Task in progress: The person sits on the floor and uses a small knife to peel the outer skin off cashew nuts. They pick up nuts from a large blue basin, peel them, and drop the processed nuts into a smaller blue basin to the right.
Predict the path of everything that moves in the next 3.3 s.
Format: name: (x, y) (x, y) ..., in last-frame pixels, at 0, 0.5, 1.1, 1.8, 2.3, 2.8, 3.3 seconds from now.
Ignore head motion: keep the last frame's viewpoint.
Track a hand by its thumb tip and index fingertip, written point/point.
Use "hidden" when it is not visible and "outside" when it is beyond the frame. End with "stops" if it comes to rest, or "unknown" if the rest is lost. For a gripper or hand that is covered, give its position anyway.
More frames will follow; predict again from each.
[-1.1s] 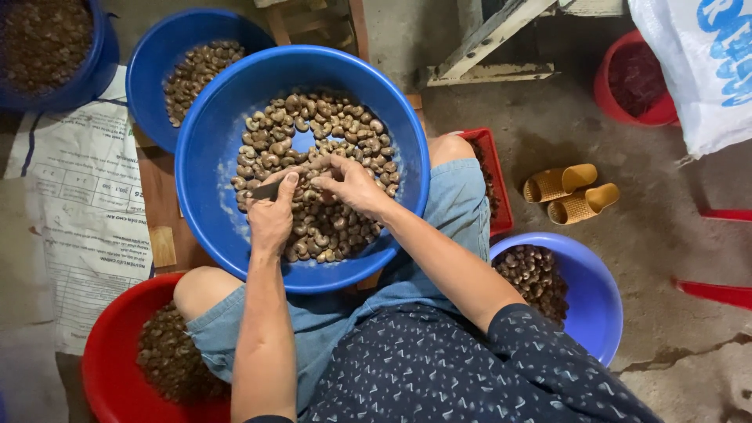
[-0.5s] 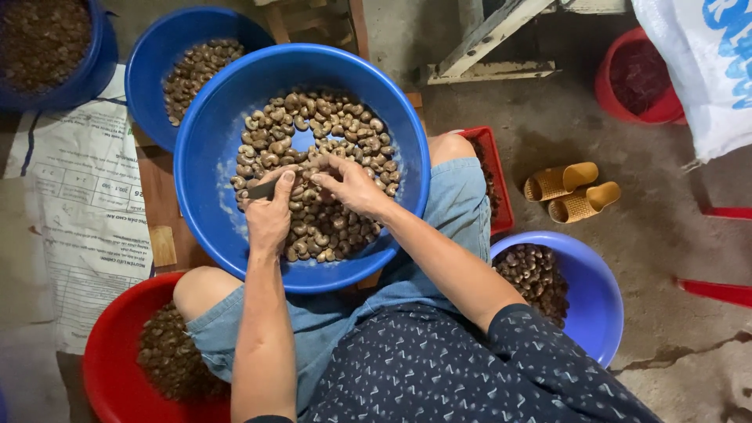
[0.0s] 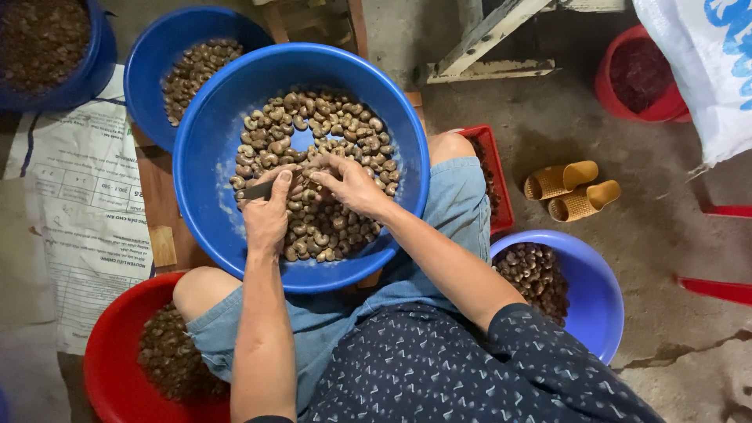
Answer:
cashew nut: (302, 172) (302, 173) (307, 171) (310, 170) (369, 144) hidden hidden
right hand: (319, 177)/(314, 166) (315, 179)/(312, 172) (316, 178)/(311, 168) (316, 176)/(314, 164) (377, 139)/(384, 124) (526, 242)/(524, 253) (517, 148)/(531, 129)

